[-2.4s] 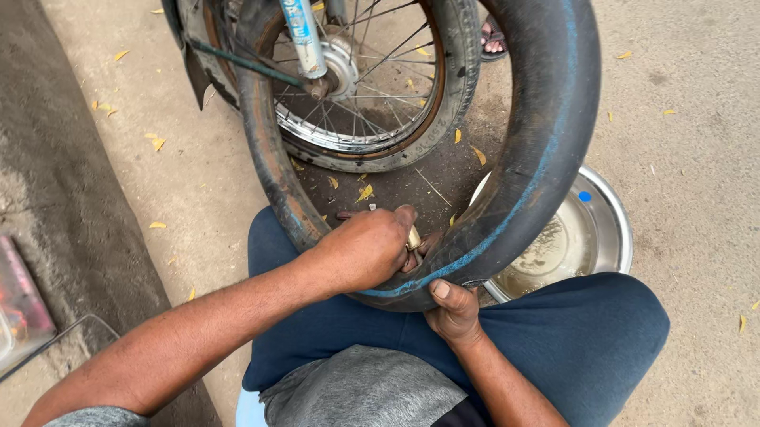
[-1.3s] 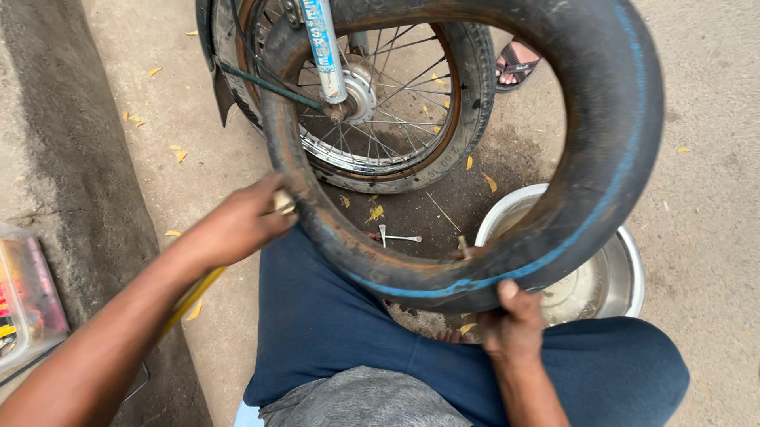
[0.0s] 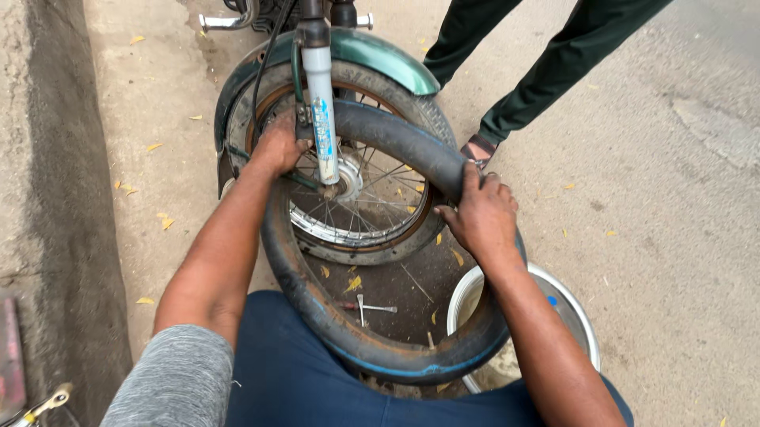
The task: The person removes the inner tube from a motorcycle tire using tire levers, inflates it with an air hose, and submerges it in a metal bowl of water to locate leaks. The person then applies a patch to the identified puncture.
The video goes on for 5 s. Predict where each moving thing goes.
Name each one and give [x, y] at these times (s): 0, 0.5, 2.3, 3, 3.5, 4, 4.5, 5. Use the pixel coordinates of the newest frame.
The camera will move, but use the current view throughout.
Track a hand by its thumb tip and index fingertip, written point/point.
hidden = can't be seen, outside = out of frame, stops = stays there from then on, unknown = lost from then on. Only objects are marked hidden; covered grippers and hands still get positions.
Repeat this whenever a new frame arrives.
black inner tube with blue stripe: [457, 356] [438, 338] [431, 307] [414, 225] [462, 230] [445, 236] [460, 246] [462, 255]
red-handled tire lever: [362, 307] [362, 307] [362, 307] [362, 307] [362, 307] [362, 307] [343, 296] [340, 312]
red-handled tire lever: [361, 316] [361, 316] [361, 316] [361, 316] [361, 316] [361, 316] [372, 331] [348, 313]
left hand: [308, 146]/[294, 105] [317, 130]/[299, 97] [352, 231]/[342, 235] [319, 231]/[340, 263] [441, 282]/[421, 235] [400, 295]/[396, 288] [374, 325]/[373, 311] [354, 290]/[352, 286]
right hand: [441, 207]/[478, 164] [419, 197]/[459, 181] [447, 245]/[446, 199] [492, 261]/[529, 210] [482, 255]/[515, 202] [513, 256]/[528, 208] [513, 259]/[528, 214] [515, 262]/[530, 218]

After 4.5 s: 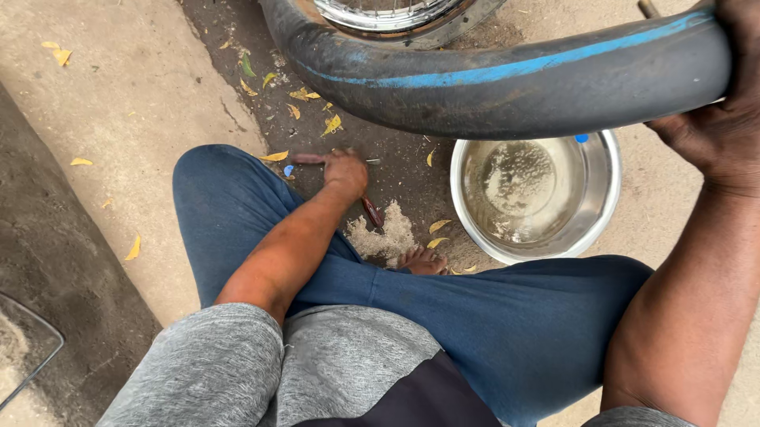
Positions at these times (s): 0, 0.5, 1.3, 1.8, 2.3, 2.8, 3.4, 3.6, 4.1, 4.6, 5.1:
black inner tube with blue stripe: [511, 89] [511, 104] [504, 96] [449, 111] [448, 117] [449, 147] [431, 161] [415, 153] [411, 140] [402, 149] [402, 146]
round steel bowl: [534, 184] [534, 184] [534, 184] [543, 186] [472, 170] [401, 163] [392, 156] stops
red-handled tire lever: [323, 159] [327, 194] stops
red-handled tire lever: [369, 209] [346, 213] [346, 213] [346, 213] [346, 213] [346, 213] hidden hidden hidden hidden hidden
left hand: [358, 179]/[355, 162] [330, 138]/[326, 133] [427, 170]/[412, 174] [441, 156]/[440, 156] [382, 132]/[378, 134] [318, 115]/[314, 114] [372, 141]/[365, 100] [370, 138]/[358, 95] [368, 108]/[371, 80] [374, 132]/[368, 104] [372, 126]/[364, 103]
right hand: [595, 112]/[662, 28] [595, 116]/[663, 37] [599, 104]/[668, 32] [618, 119]/[691, 54] [616, 118]/[669, 75] [592, 133]/[593, 116] [474, 179]/[512, 114] [459, 183]/[454, 142] [453, 170]/[427, 154] [439, 170]/[425, 158] [432, 173]/[421, 159]

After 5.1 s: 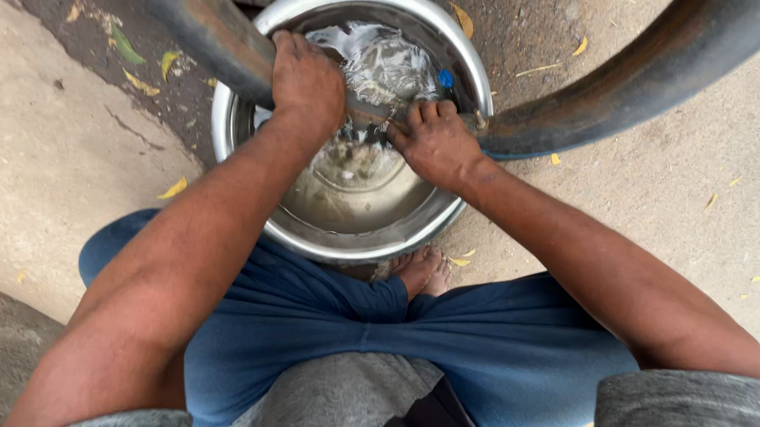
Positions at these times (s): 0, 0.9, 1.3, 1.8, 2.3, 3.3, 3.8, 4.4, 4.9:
black inner tube with blue stripe: [370, 116] [372, 120] [367, 123] [366, 130] [400, 120] [410, 127] [409, 135] [410, 126] [406, 125]
left hand: [330, 97]/[314, 69] [331, 99]/[320, 70] [331, 99]/[320, 68] [333, 105]/[319, 68] [331, 88]/[315, 55] [342, 160]/[383, 145] [352, 168]/[378, 150] [355, 163]/[383, 147] [351, 166]/[390, 141]
right hand: [411, 144]/[395, 128] [412, 147]/[397, 128] [407, 148]/[398, 133] [406, 144]/[396, 131] [464, 125]/[457, 93] [457, 117]/[472, 63] [443, 124]/[463, 85] [443, 116]/[460, 84] [438, 111]/[455, 81]

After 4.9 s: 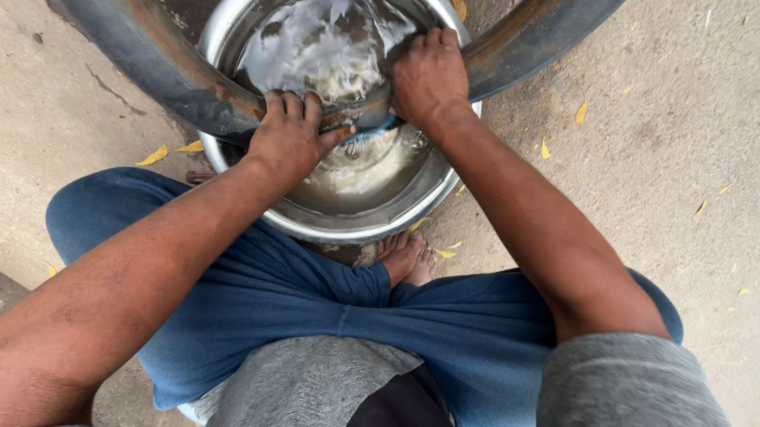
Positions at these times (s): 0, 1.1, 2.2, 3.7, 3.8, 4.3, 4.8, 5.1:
black inner tube with blue stripe: [366, 114] [367, 107] [373, 133] [376, 128] [376, 130] [378, 126] [454, 225] [496, 360]
left hand: [302, 152]/[348, 129] [312, 150]/[360, 121] [312, 179]/[346, 161] [334, 164]/[365, 128] [332, 163]/[363, 128] [340, 176]/[365, 128] [371, 296]/[469, 136] outside/[539, 228]
right hand: [402, 102]/[422, 70] [395, 87]/[411, 68] [418, 117]/[423, 63] [404, 85]/[413, 67] [404, 87]/[416, 70] [401, 82]/[401, 56] [560, 211]/[653, 113] [603, 263]/outside

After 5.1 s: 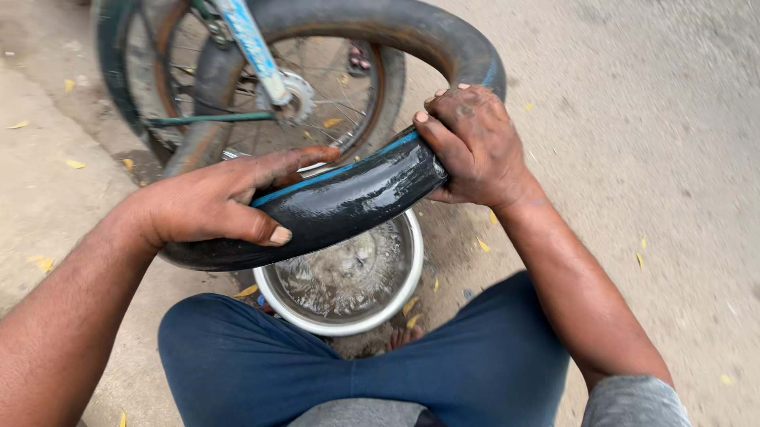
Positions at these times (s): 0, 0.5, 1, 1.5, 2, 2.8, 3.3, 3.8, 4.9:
black inner tube with blue stripe: [350, 196] [268, 173] [284, 197] [355, 243] [363, 245] [223, 272] [229, 260] [233, 250] [243, 253]
left hand: [284, 245]/[337, 148] [254, 242]/[267, 194] [278, 259]/[243, 169] [333, 261]/[333, 234] [342, 272]/[356, 251] [259, 340]/[246, 307] outside outside outside
right hand: [400, 182]/[413, 119] [332, 197]/[293, 116] [332, 210]/[301, 143] [385, 243]/[363, 216] [389, 236]/[373, 222] [355, 244]/[342, 227] unknown

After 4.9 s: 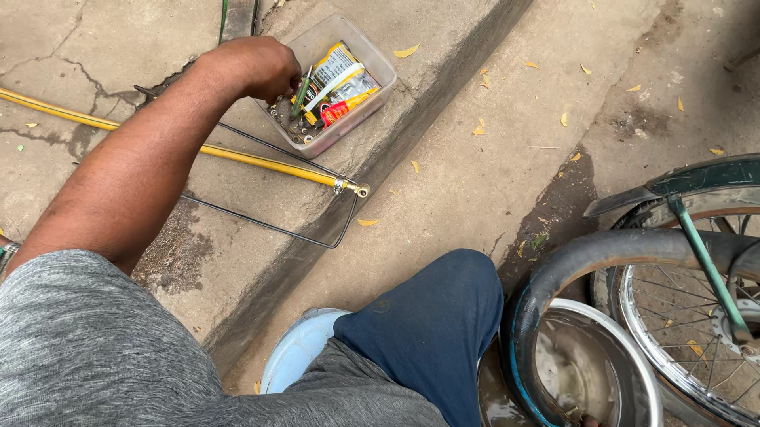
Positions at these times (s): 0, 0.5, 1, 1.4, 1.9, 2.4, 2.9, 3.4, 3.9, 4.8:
black inner tube with blue stripe: [532, 291] [538, 364] [578, 411] outside outside outside outside outside outside outside
thin wooden stick: hidden hidden hidden outside outside outside [584, 386] outside outside outside
clear plastic box of repair supplies: [329, 87] [345, 98] hidden hidden hidden hidden hidden hidden hidden hidden
left hand: [276, 90]/[285, 89] [388, 140]/[388, 124] unknown
right hand: [570, 391]/[578, 374] [599, 421]/[613, 402] outside outside outside outside [590, 413]/[579, 406] outside outside outside

